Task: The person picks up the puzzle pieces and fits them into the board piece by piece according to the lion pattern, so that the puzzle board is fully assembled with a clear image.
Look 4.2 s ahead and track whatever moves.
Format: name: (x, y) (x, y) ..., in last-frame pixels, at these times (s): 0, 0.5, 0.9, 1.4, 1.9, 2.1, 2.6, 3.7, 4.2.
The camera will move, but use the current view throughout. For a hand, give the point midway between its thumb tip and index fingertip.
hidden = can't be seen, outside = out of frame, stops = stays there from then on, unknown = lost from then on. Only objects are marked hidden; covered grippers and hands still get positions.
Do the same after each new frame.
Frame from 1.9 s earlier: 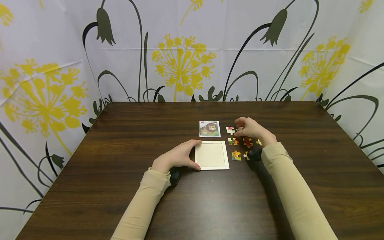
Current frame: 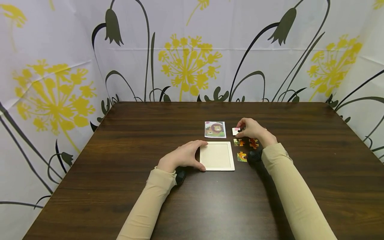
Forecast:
cream puzzle piece with pink flower: (236, 131) (236, 132) (236, 133) (234, 133) (233, 133) (231, 134) (225, 140) (213, 150) (210, 150)
right hand: (229, 132) (228, 132) (227, 131) (227, 131) (225, 130) (223, 131) (216, 138) (206, 149) (205, 150)

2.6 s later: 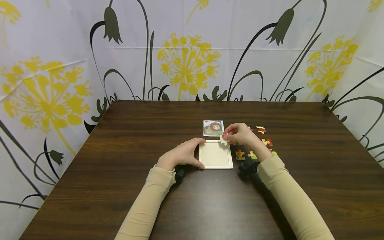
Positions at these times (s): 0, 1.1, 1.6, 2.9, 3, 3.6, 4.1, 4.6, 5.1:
cream puzzle piece with pink flower: (224, 139) (213, 148) (209, 148) (205, 146) stops
right hand: (216, 137) (206, 148) (204, 149) (202, 146) stops

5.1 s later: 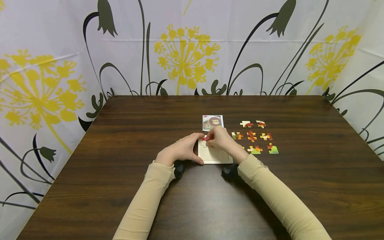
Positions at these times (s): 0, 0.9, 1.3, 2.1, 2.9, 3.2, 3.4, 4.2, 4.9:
right hand: (199, 143) (203, 137) (212, 133) (236, 125) (241, 123) stops

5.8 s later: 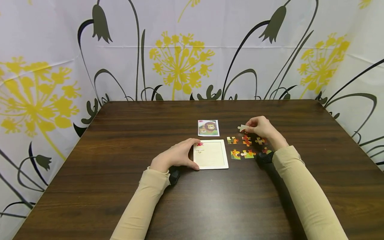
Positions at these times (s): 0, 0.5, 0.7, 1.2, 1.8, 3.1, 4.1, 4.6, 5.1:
cream puzzle piece with brown mane patch: (244, 128) (242, 127) (241, 127) (232, 131) (220, 138) (208, 146) stops
right hand: (237, 130) (236, 128) (234, 127) (225, 130) (214, 136) (202, 143) stops

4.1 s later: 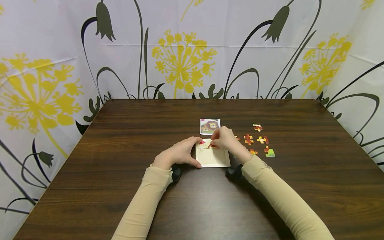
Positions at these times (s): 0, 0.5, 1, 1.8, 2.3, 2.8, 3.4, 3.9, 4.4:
right hand: (204, 142) (204, 142) (205, 142) (208, 146) (208, 145) (213, 136) (234, 125) (251, 125) (256, 125)

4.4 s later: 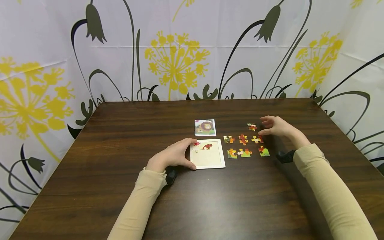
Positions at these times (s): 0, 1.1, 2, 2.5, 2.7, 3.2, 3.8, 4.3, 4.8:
red-brown corner puzzle piece with pale edge: (252, 127) (252, 127) (253, 127) (253, 127) (254, 126) (257, 126) (258, 127) (260, 128) (264, 130)

